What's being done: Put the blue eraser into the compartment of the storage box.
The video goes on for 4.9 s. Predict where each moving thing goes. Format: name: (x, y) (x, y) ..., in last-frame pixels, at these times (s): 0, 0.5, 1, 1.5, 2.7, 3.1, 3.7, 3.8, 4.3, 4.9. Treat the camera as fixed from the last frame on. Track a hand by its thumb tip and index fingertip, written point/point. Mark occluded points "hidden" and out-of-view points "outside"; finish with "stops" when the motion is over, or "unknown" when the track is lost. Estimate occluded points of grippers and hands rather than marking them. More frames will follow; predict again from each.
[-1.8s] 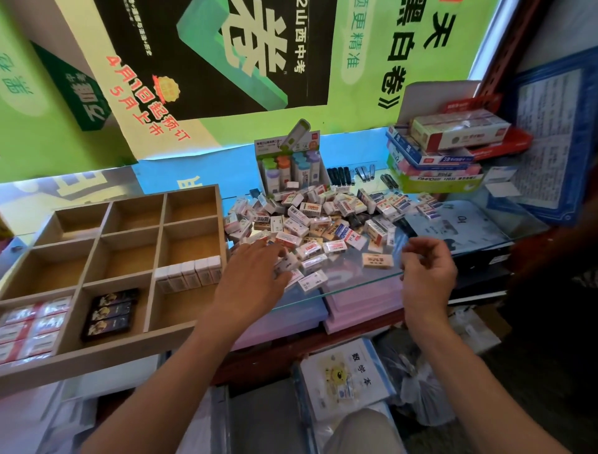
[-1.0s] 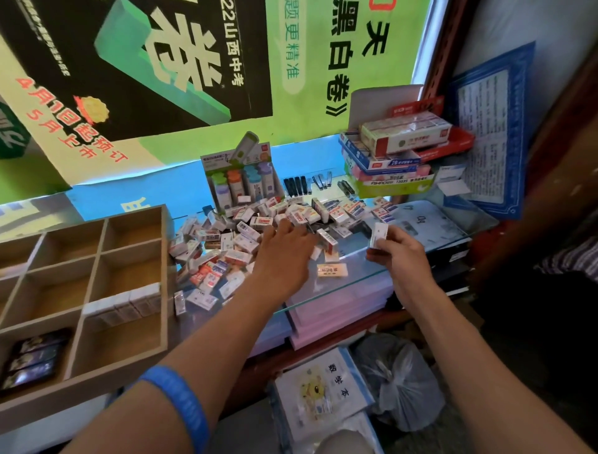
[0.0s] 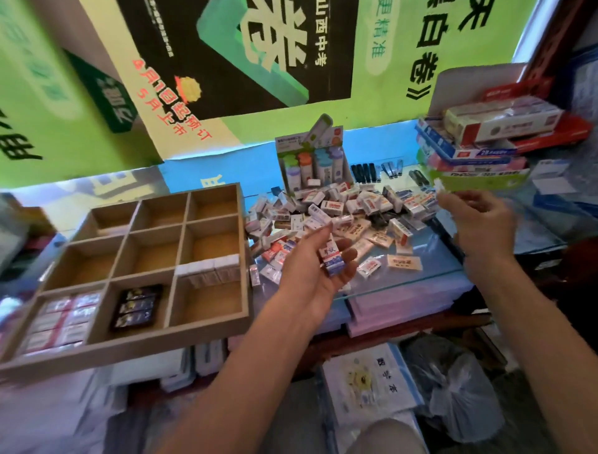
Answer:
blue and white eraser: (439, 187) (312, 213) (187, 238) (219, 222) (170, 249) (195, 242) stops
blue and white eraser: (331, 256) (195, 276) (88, 250) (95, 258) (138, 261) (132, 262) (137, 261) (136, 260) (189, 221) (211, 244)
blue and white eraser: hidden hidden (47, 274) (47, 280) (97, 274) (91, 273) (98, 272) (96, 271) (100, 270) (111, 271)
left hand: (327, 231)/(340, 232) (174, 251)/(188, 247) (79, 253)/(95, 252) (84, 263)/(84, 250) (144, 262)/(140, 250) (139, 259)/(128, 250) (144, 259)/(133, 247) (145, 260)/(128, 243) (140, 261)/(126, 238) (146, 264)/(132, 241)
right hand: (426, 193)/(436, 200) (175, 262)/(175, 256) (182, 242)/(181, 222) (214, 224)/(223, 207) (160, 237)/(161, 228) (190, 230)/(187, 223) (210, 236)/(194, 234) (191, 233)/(178, 226) (181, 212)/(176, 207) (198, 235)/(206, 239)

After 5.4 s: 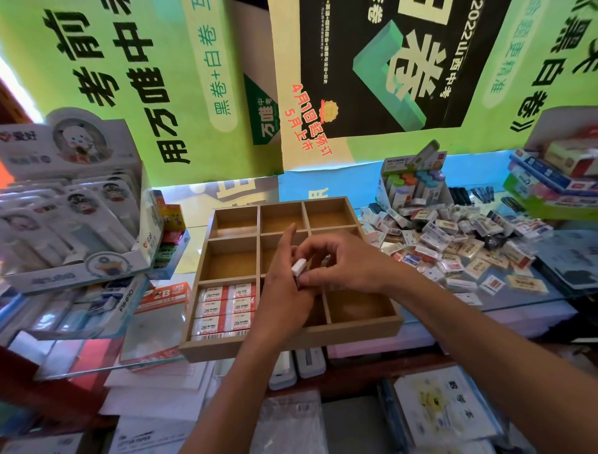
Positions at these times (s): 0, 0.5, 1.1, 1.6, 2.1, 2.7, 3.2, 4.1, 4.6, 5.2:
blue and white eraser: (299, 269) (345, 240) (348, 248) stops
blue and white eraser: hidden hidden hidden hidden hidden hidden hidden hidden (526, 223) (505, 204)
left hand: (321, 275)/(294, 223) (326, 272)/(310, 240) (324, 270)/(311, 244) (324, 269)/(315, 250) (324, 271)/(320, 262) (339, 277)/(324, 263) (411, 269)/(405, 253) (496, 222)/(532, 220) (513, 225)/(525, 209) (497, 203)/(492, 203)
right hand: (299, 276)/(294, 262) (341, 233)/(338, 221) (342, 243)/(344, 235) (348, 258)/(344, 244) (341, 245)/(345, 241) (499, 297)/(478, 286) (566, 264)/(567, 253) (548, 224)/(554, 220) (540, 223)/(543, 214) (562, 228)/(572, 225)

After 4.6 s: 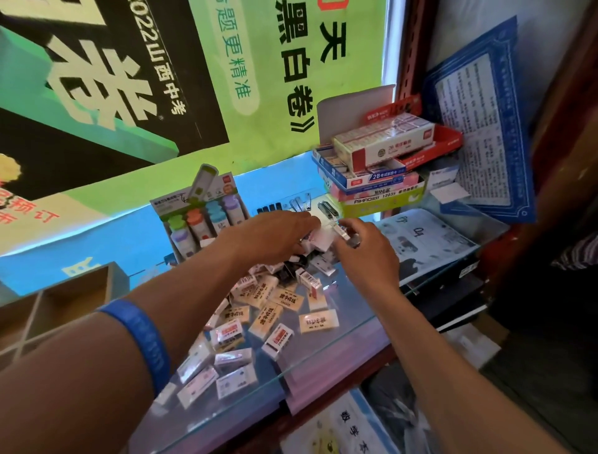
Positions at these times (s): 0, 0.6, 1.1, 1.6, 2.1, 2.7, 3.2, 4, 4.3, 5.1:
blue and white eraser: (344, 233) (340, 240) (325, 266) (293, 280) outside outside (36, 356) (72, 355) outside outside
blue and white eraser: (320, 237) (228, 247) (153, 343) (170, 370) outside outside outside outside outside outside
blue and white eraser: hidden hidden (124, 390) (151, 411) outside outside outside outside outside outside
left hand: (307, 243)/(318, 220) (207, 253)/(221, 247) (129, 354)/(169, 321) (173, 336)/(194, 340) outside outside outside outside outside outside
right hand: (333, 233)/(339, 219) (347, 237)/(357, 229) (337, 272)/(333, 270) (279, 278)/(285, 285) (13, 416)/(28, 364) (11, 365)/(0, 342) (61, 346)/(66, 343) (81, 336)/(87, 333) outside outside

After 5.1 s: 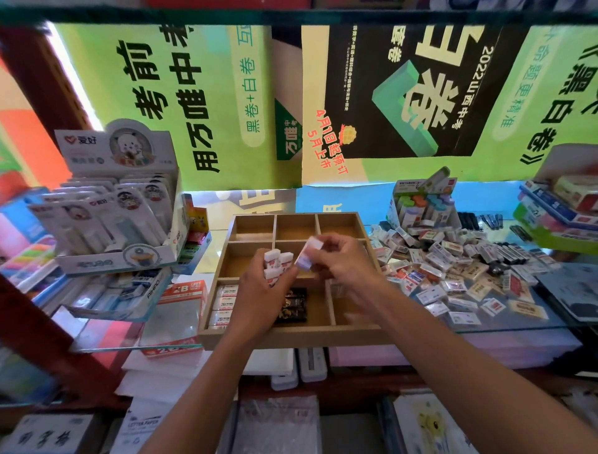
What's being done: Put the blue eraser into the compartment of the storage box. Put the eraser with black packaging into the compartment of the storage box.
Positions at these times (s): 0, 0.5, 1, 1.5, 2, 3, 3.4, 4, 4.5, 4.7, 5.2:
blue and white eraser: (309, 253) (331, 256) stops
blue and white eraser: (286, 259) (287, 258) (295, 251) (344, 255) stops
blue and white eraser: (272, 257) (275, 255) (275, 256) (276, 256) (283, 261) (355, 256) (356, 256) hidden hidden hidden hidden
blue and white eraser: (273, 272) (276, 271) (276, 272) (277, 272) (281, 276) (276, 273) (273, 273) (355, 255) stops
left hand: (298, 269)/(279, 252) (294, 264)/(279, 253) (292, 266)/(282, 253) (292, 264)/(279, 252) (296, 268)/(291, 248) (290, 260)/(290, 260) (288, 253)/(291, 239) (290, 257)/(293, 252) (293, 257)/(296, 256) (297, 259)/(297, 258) (465, 292)/(461, 277)
right hand: (306, 248)/(311, 238) (336, 253)/(334, 243) (294, 252)/(297, 248) (346, 252)/(348, 251) (281, 270)/(280, 261) (352, 248)/(358, 245) (278, 296)/(271, 267) (351, 249)/(354, 244) (356, 264)/(351, 244) (360, 259)/(355, 244) (543, 289)/(537, 286)

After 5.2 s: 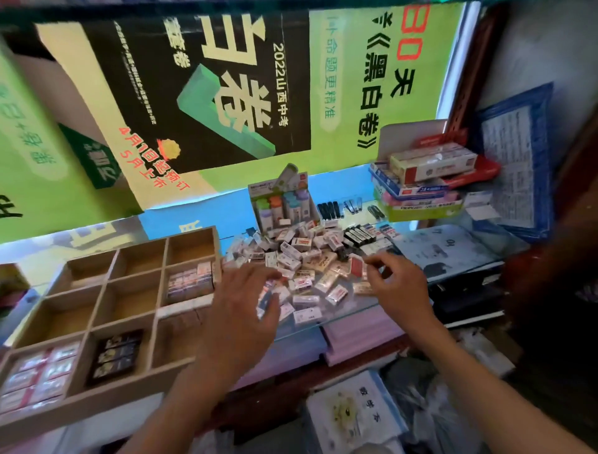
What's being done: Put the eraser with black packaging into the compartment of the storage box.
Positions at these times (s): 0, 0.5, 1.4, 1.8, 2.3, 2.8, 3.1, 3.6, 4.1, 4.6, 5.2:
black-wrapped eraser: (360, 236) (359, 235) (210, 289) (92, 330) (88, 340) (87, 351) (82, 373) (82, 383) (80, 379) (88, 376) (95, 383)
black-wrapped eraser: hidden hidden (188, 285) (56, 342) outside outside (18, 334) (29, 330) (25, 330) (26, 330) (35, 329)
black-wrapped eraser: hidden hidden (192, 284) (75, 340) (1, 351) outside (36, 338) (45, 335) (43, 335) (44, 334) (56, 336)
bunch of black-wrapped erasers: (351, 240) (350, 235) (187, 288) (69, 347) (7, 358) (1, 361) (39, 345) (50, 342) (46, 342) (47, 342) (57, 345)
left hand: (274, 296)/(276, 279) (325, 301)/(324, 287) (205, 280)/(210, 268) (93, 336)/(100, 326) (18, 343)/(22, 330) (12, 341)/(16, 335) (47, 338)/(52, 322) (56, 335)/(58, 315) (52, 335)/(56, 315) (53, 335)/(55, 312) (71, 335)/(81, 314)
right hand: (370, 267)/(365, 265) (355, 241)/(360, 233) (197, 305)/(211, 285) (105, 338)/(96, 312) (106, 333)/(107, 321) (115, 343)/(98, 322) (96, 368)/(88, 358) (91, 379)/(91, 375) (100, 378)/(103, 368) (124, 370)/(113, 364) (71, 327)/(66, 312)

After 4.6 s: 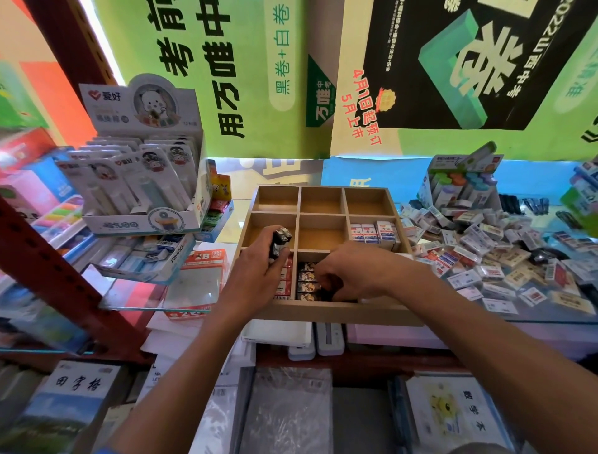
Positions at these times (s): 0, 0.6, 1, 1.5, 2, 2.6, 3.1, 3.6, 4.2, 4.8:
black-wrapped eraser: (282, 236) (308, 239) (336, 248) (308, 258) (335, 261) (337, 284) stops
black-wrapped eraser: (278, 243) (301, 249) (288, 236) (293, 239) (286, 234) (286, 234) (284, 234) (296, 238) (330, 250) (312, 243)
bunch of black-wrapped erasers: (275, 250) (296, 256) (285, 248) (287, 250) (282, 246) (281, 246) (280, 246) (288, 250) stops
left hand: (287, 246)/(284, 227) (317, 252)/(317, 237) (299, 243)/(302, 230) (305, 249)/(310, 238) (296, 243)/(300, 234) (296, 243)/(298, 233) (295, 242)/(297, 232) (307, 248)/(309, 235) (313, 260)/(314, 247) (310, 256)/(308, 246)
right hand: (331, 295)/(324, 287) (315, 245)/(309, 231) (337, 236)/(331, 228) (311, 249)/(310, 238) (333, 246)/(332, 243) (335, 291)/(328, 271) (339, 279)/(331, 270) (322, 238)/(315, 221) (336, 239)/(325, 227) (318, 248)/(320, 238)

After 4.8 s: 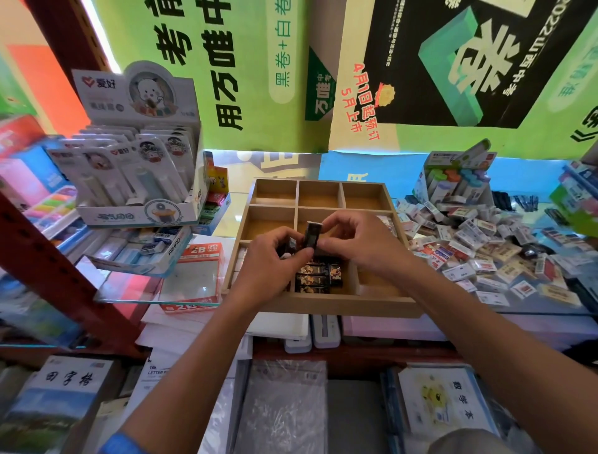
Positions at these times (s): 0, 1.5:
left hand: (311, 249)/(309, 239) (303, 246)/(298, 234)

